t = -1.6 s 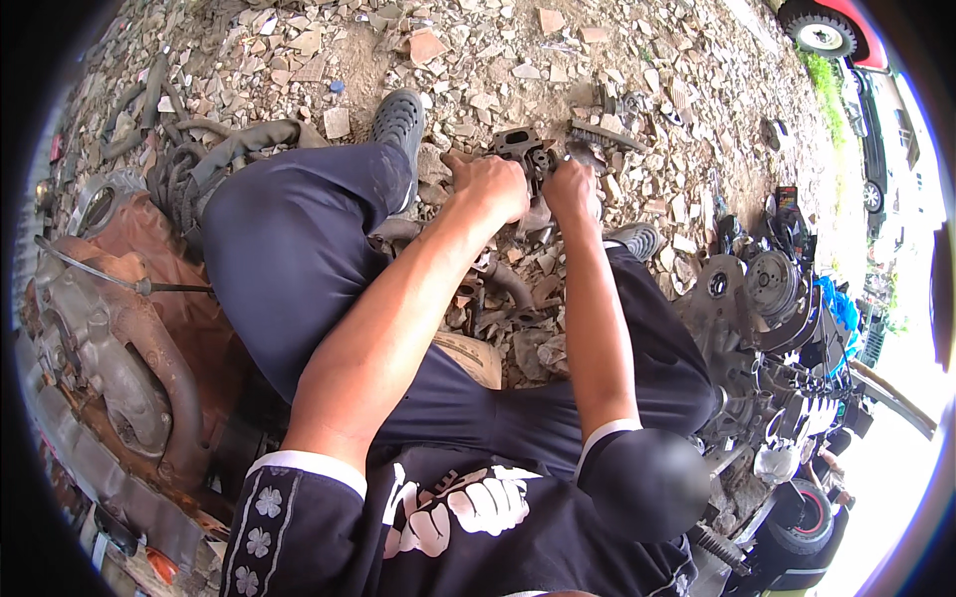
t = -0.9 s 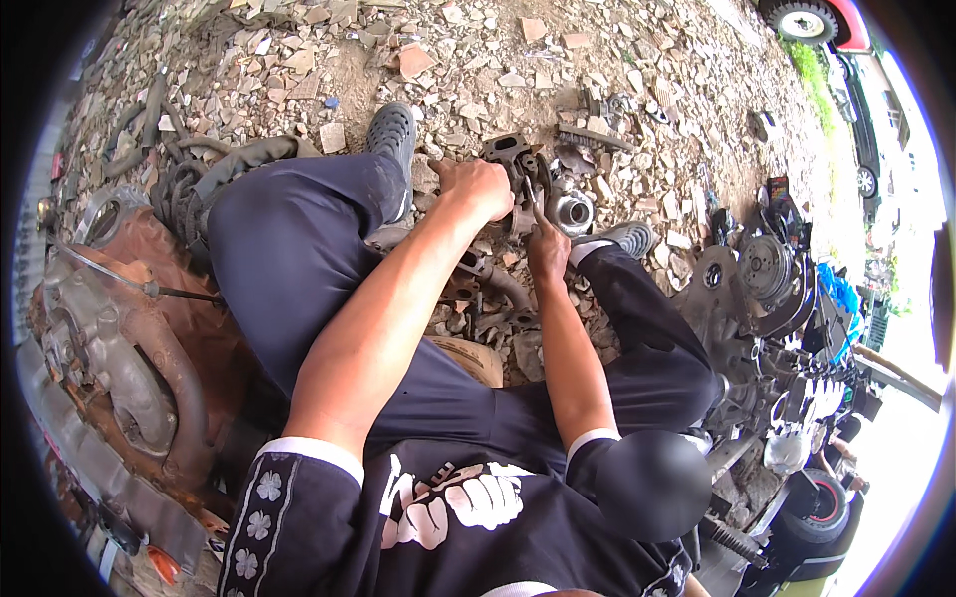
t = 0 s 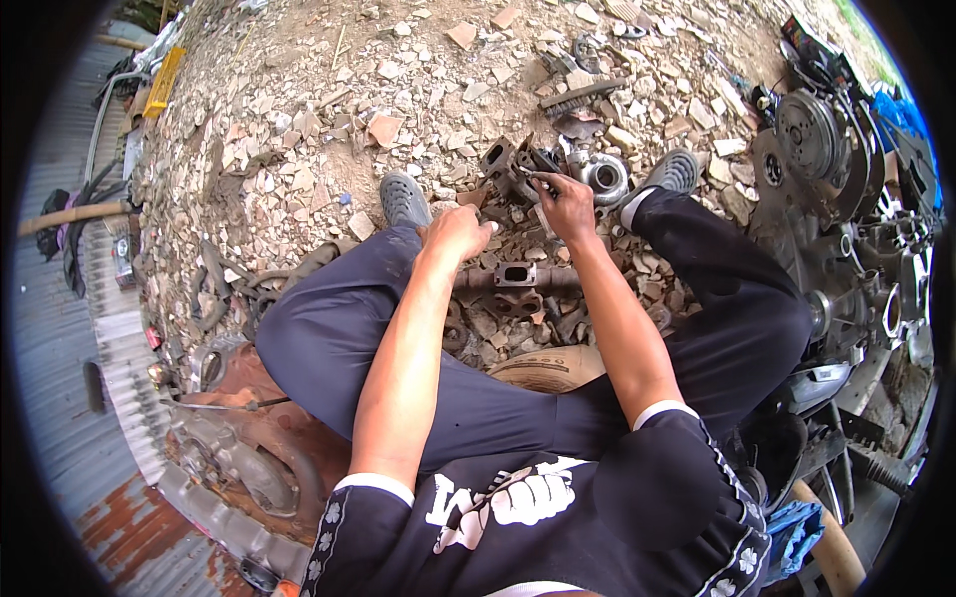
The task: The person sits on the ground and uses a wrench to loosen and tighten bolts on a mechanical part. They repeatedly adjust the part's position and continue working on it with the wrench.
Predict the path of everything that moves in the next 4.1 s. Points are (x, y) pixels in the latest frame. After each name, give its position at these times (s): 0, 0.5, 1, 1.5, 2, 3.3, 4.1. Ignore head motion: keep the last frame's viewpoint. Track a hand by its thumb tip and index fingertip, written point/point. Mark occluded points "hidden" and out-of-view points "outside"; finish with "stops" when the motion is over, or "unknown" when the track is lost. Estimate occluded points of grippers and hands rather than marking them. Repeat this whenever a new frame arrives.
silver open-end wrench: (538, 181) (531, 194) (529, 192) (581, 201) (563, 197) (576, 226) (537, 249)
rusty turbocharger assembly: (518, 170) (518, 170) (518, 170) (518, 170) (523, 184) (511, 229) (515, 248)
left hand: (493, 225)/(472, 219) (489, 235)/(468, 222) (492, 237)/(471, 219) (485, 232)/(465, 218) (499, 139)/(491, 129) (480, 236)/(465, 220) (504, 209)/(487, 183)
right hand: (537, 180)/(540, 173) (524, 208)/(531, 197) (530, 211)/(536, 205) (586, 212)/(583, 211) (563, 212)/(561, 217) (576, 229)/(574, 223) (545, 253)/(541, 244)

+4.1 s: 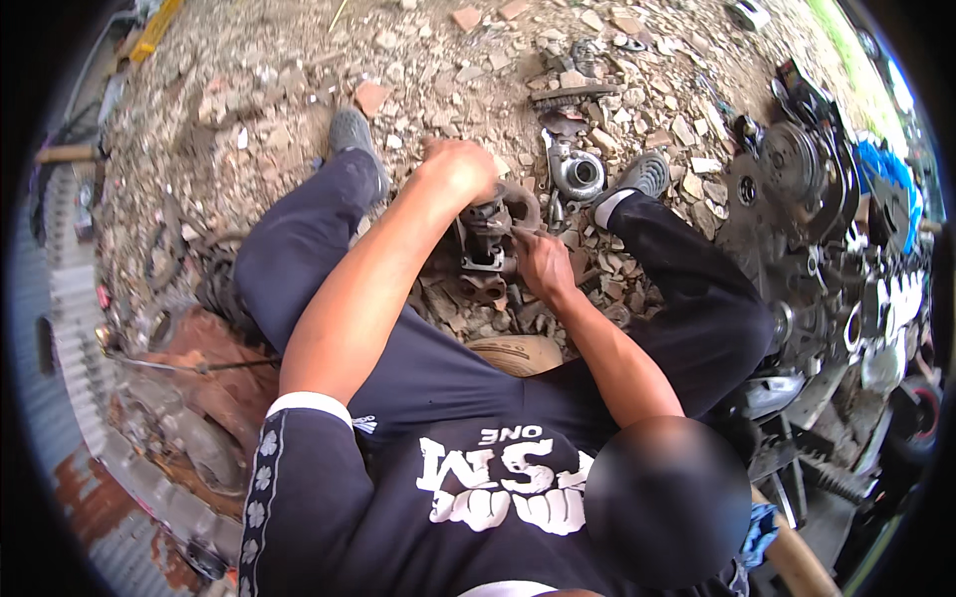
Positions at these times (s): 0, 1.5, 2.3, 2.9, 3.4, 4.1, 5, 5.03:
silver open-end wrench: (511, 233) (509, 230) (529, 225) (512, 229) (501, 230) (525, 222) (502, 227) (501, 227)
left hand: (490, 186)/(476, 159) (470, 214)/(472, 209) (451, 222)/(452, 217) (452, 228)/(451, 224) (448, 231)/(449, 227) (451, 229)/(452, 226) (456, 235)/(456, 234) (456, 236)/(456, 236)
right hand: (520, 237)/(516, 228) (516, 241)/(514, 236) (535, 225)/(535, 222) (520, 245)/(517, 232) (508, 258)/(509, 235) (539, 224)/(535, 217) (505, 247)/(511, 247) (505, 247)/(511, 246)

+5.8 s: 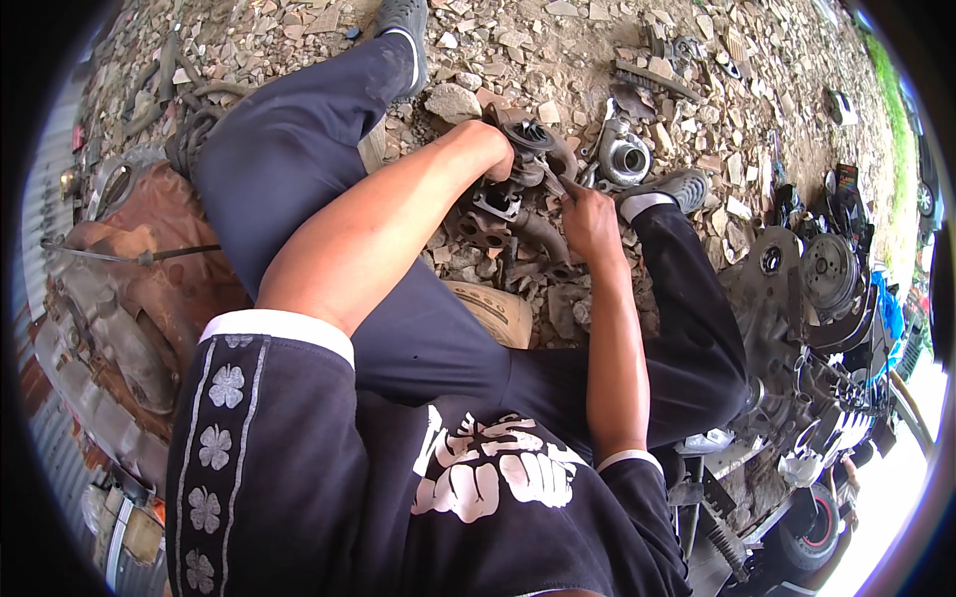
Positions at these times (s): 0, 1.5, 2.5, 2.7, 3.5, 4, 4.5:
silver open-end wrench: (554, 176) (560, 176) (544, 172) (543, 176) (533, 178) (545, 181) (545, 178)
left hand: (486, 172)/(483, 172) (485, 171)/(480, 169) (488, 169)/(483, 166) (488, 167)/(483, 165) (483, 167)/(481, 164) (486, 165)/(480, 159) (482, 173)/(501, 164)
right hand: (568, 198)/(564, 180) (572, 196)/(567, 178) (562, 193)/(546, 169) (556, 194)/(546, 172) (530, 185)/(532, 206) (554, 195)/(548, 173) (554, 201)/(549, 179)

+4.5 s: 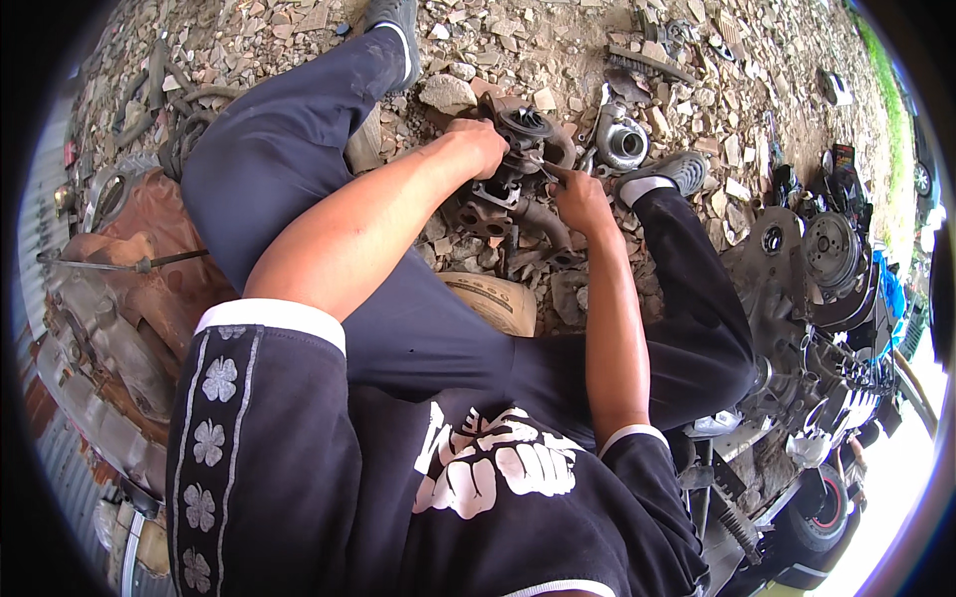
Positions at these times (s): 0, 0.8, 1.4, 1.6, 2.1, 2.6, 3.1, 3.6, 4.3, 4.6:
silver open-end wrench: (544, 166) (540, 164) (525, 159) (551, 165) (555, 170) (546, 168) (537, 165) (527, 163) (564, 164) (552, 169)
left hand: (480, 163)/(499, 153) (468, 176)/(497, 156) (470, 177)/(497, 156) (473, 176)/(500, 156) (468, 178)/(502, 156) (471, 181)/(502, 157) (484, 169)/(496, 149) (481, 173)/(497, 155) (474, 178)/(505, 158) (474, 179)/(504, 158)
right hand: (554, 188)/(548, 166) (551, 179)/(543, 162) (541, 176)/(534, 168) (565, 174)/(556, 158) (561, 179)/(556, 163) (555, 179)/(552, 166) (546, 179)/(542, 164) (526, 173)/(531, 188) (571, 170)/(568, 153) (562, 176)/(561, 163)

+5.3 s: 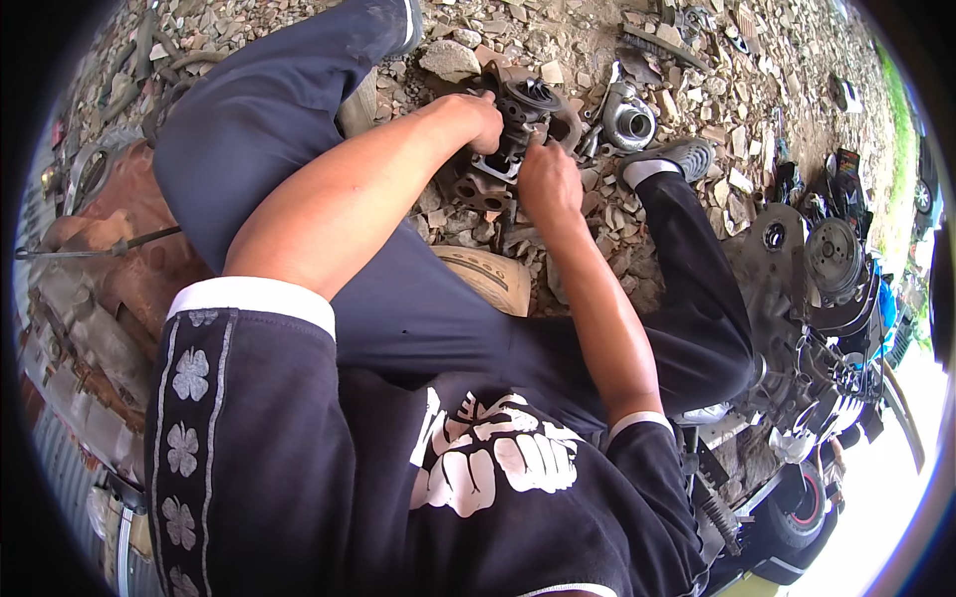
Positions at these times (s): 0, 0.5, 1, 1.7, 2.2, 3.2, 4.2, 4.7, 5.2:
silver open-end wrench: (538, 136) (542, 138) (545, 141) (538, 141) (528, 135) hidden (567, 120) (559, 118) (553, 120)
left hand: (480, 145)/(499, 127) (480, 142)/(483, 129) (486, 138)/(489, 128) (487, 148)/(490, 123) (482, 145)/(482, 127) (497, 106)/(490, 108) (491, 115)/(490, 110) stops
right hand: (532, 151)/(535, 163) (532, 138)/(531, 150) (555, 156)/(556, 142) (544, 156)/(542, 143) (510, 165)/(531, 139) (543, 142)/(545, 132) (525, 129)/(552, 132) stops

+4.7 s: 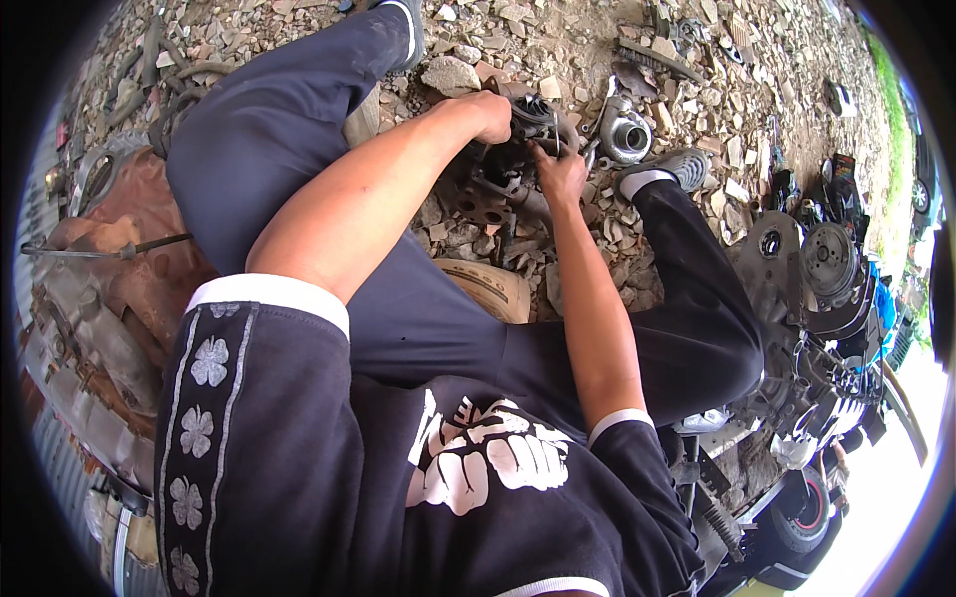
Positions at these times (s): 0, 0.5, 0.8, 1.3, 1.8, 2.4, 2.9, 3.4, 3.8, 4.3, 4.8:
silver open-end wrench: (557, 133) (551, 135) (557, 137) (542, 132) (558, 135) (596, 130) (561, 134) (558, 134) (568, 137) (563, 134) (577, 144)
left hand: (493, 130)/(491, 125) (490, 128)/(491, 125) (490, 129)/(492, 126) (492, 130)/(494, 129) (493, 132)/(491, 131) (495, 131)/(494, 130) (491, 129)/(493, 126) (492, 130)/(493, 127) (489, 131)/(492, 126) (489, 132)/(492, 125) (480, 150)/(499, 142)
right hand: (527, 145)/(547, 148) (526, 145)/(546, 149) (528, 145)/(556, 147) (525, 143)/(550, 144) (524, 145)/(544, 147) (558, 143)/(571, 141) (531, 141)/(556, 137) (533, 146)/(558, 141) (536, 144)/(560, 140) (529, 143)/(557, 139) (547, 152)/(563, 150)

